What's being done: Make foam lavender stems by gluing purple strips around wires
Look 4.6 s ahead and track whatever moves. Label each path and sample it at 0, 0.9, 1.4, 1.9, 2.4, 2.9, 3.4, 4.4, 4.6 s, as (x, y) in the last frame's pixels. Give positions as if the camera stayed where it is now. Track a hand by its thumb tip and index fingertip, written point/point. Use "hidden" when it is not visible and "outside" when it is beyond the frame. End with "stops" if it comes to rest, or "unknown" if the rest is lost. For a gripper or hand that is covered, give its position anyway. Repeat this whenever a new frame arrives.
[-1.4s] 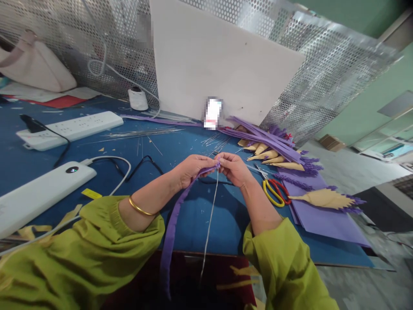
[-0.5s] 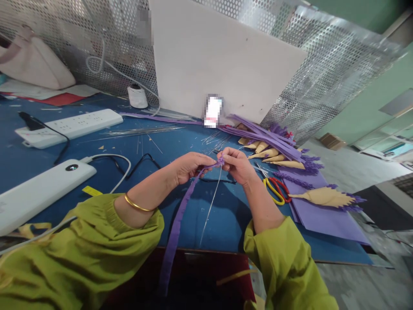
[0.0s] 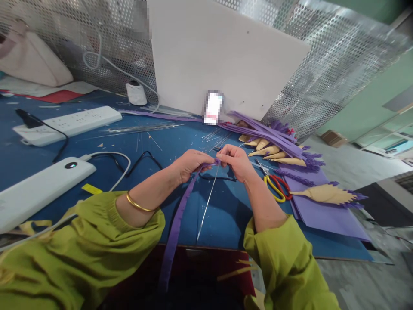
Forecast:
thin metal wire: (208, 202) (205, 202) (205, 210) (213, 208) (216, 203) (218, 203) (218, 204) (227, 201) (229, 210)
left hand: (217, 162)/(213, 167) (216, 164)/(215, 168) (214, 165)/(211, 169) (217, 162)/(213, 166) (217, 160)/(215, 163) (214, 155)/(213, 158) (215, 156)/(214, 159) (214, 153)/(210, 158) (219, 156)/(216, 158)
right hand: (216, 156)/(223, 158) (211, 155)/(221, 159) (209, 156)/(220, 160) (215, 154)/(217, 152) (220, 149)/(224, 153) (234, 141)/(237, 148) (239, 146)/(242, 147) (214, 154)/(214, 153) (217, 152)/(212, 151)

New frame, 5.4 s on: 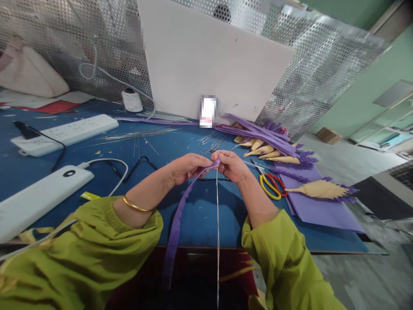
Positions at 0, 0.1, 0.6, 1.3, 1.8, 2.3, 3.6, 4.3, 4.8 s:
purple foam strip: (177, 215) (178, 216) (179, 215) (180, 218) (179, 211) (177, 215) (178, 213) (180, 211) (177, 207)
thin metal wire: (218, 228) (219, 224) (202, 221) (203, 207) (213, 194) (215, 200) (220, 190) (218, 181) (216, 176)
blue hot glue gun: (216, 152) (216, 152) (216, 152) (216, 152) (216, 152) (216, 152) hidden (226, 157) (247, 138)
left hand: (215, 164)/(213, 170) (215, 165)/(213, 170) (214, 163)/(211, 168) (213, 164)/(210, 166) (206, 151)/(203, 154) (210, 155)/(204, 158) (209, 150)/(204, 152) (204, 147)/(200, 148) (197, 142)/(193, 144)
right hand: (217, 155)/(215, 160) (217, 156)/(215, 162) (212, 156)/(218, 162) (209, 154)/(214, 160) (204, 159)/(205, 164) (202, 163)/(205, 168) (210, 153)/(210, 157) (226, 157)/(235, 166) (237, 141)/(240, 143)

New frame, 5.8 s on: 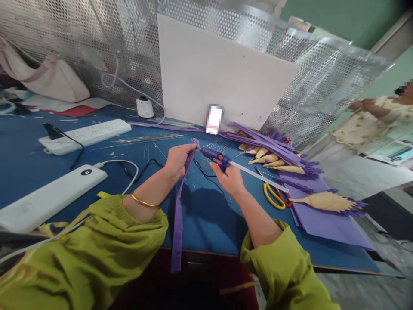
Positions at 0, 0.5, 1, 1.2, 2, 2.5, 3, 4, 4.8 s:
thin metal wire: (214, 179) (214, 180) (214, 180) (215, 180) (205, 187) stops
blue hot glue gun: (217, 158) (217, 158) (219, 156) (231, 151) (236, 152) (241, 152) (231, 167) stops
left hand: (198, 145)/(197, 146) (198, 146)/(197, 146) (198, 145)/(197, 146) (196, 148)/(196, 150) (216, 150)/(215, 143) (200, 136)/(202, 138) (199, 134)/(200, 133) (191, 133)/(194, 139) (181, 126)/(172, 118)
right hand: (212, 163)/(211, 162) (211, 163)/(212, 162) (214, 162)/(214, 166) (226, 154)/(223, 163) (240, 146)/(231, 155) (245, 146)/(234, 154) (228, 164)/(230, 168) (277, 145)/(270, 151) (235, 153)/(233, 153)

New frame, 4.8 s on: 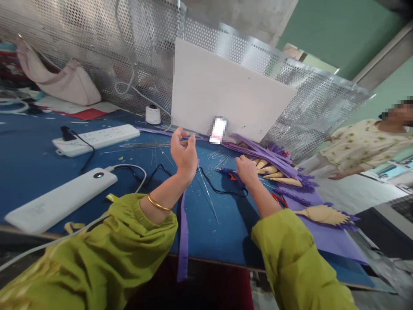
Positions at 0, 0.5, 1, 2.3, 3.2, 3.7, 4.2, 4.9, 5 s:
thin metal wire: (209, 196) (209, 196) (209, 193) (221, 188) (217, 182) (213, 179) stops
blue hot glue gun: (231, 175) (231, 175) (231, 175) (235, 173) (226, 172) stops
left hand: (193, 136)/(185, 128) (194, 136)/(197, 137) (195, 159)/(194, 160) (206, 155)/(207, 160) (206, 154)/(206, 157) stops
right hand: (239, 163)/(236, 163) (233, 157)/(232, 154) (206, 187)/(207, 188) (235, 173)/(238, 179) (221, 180)/(221, 180) (218, 178)/(220, 176) (218, 179)/(219, 179) stops

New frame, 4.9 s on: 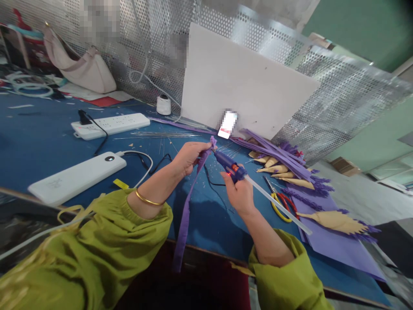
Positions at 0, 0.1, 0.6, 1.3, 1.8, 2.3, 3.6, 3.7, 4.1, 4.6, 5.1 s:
purple foam strip: (187, 202) (187, 202) (187, 203) (187, 203) (187, 203) (187, 203) (185, 202) (185, 202) (187, 199) (193, 196) (189, 198)
thin metal wire: (219, 172) (219, 172) (218, 172) (219, 175) (220, 176) (219, 175) (221, 178) (222, 179) (222, 178) (229, 171) (233, 171)
blue hot glue gun: (230, 165) (230, 165) (228, 168) (226, 170) (225, 173) (226, 172) (249, 161) (257, 165) (245, 170) (248, 170) (253, 171)
left hand: (214, 145)/(216, 148) (214, 145)/(215, 148) (214, 145)/(215, 148) (214, 144)/(215, 148) (214, 144)/(215, 148) (213, 143)/(214, 148) (212, 143)/(212, 146) (210, 143)/(213, 147) (211, 143)/(213, 147) (227, 139)/(228, 145) (230, 146)/(231, 152)
right hand: (223, 174)/(225, 174) (222, 174)/(225, 174) (220, 176)/(224, 174) (218, 179)/(223, 176) (217, 181)/(222, 179) (219, 180)/(224, 179) (252, 161)/(242, 166) (259, 158)/(250, 162) (247, 168)/(246, 172) (236, 141)/(230, 138) (230, 143)/(226, 140)

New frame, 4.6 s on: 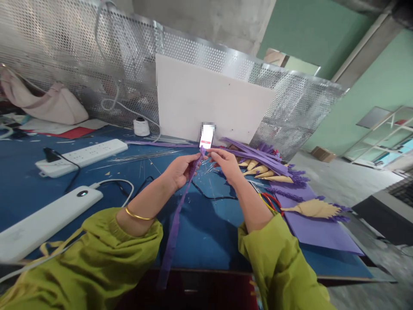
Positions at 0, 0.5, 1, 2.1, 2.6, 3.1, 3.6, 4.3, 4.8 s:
purple foam strip: (176, 215) (170, 218) (173, 223) (176, 236) stops
thin metal wire: (210, 183) (211, 183) (212, 196) (228, 220) (216, 210) (219, 220) (211, 224) (207, 226) (209, 228)
left hand: (203, 153)/(205, 158) (204, 160)/(207, 166) (205, 161)/(208, 170) (214, 183)/(214, 189) (216, 188)/(215, 196) (216, 192)/(213, 197) (214, 190)/(208, 195) (216, 192)/(213, 195) (216, 192)/(213, 195)
right hand: (211, 153)/(207, 151) (203, 158)/(200, 156) (206, 158)/(208, 162) (217, 175)/(211, 174) (218, 186)/(218, 186) (217, 185)/(216, 189) (209, 184)/(218, 188) stops

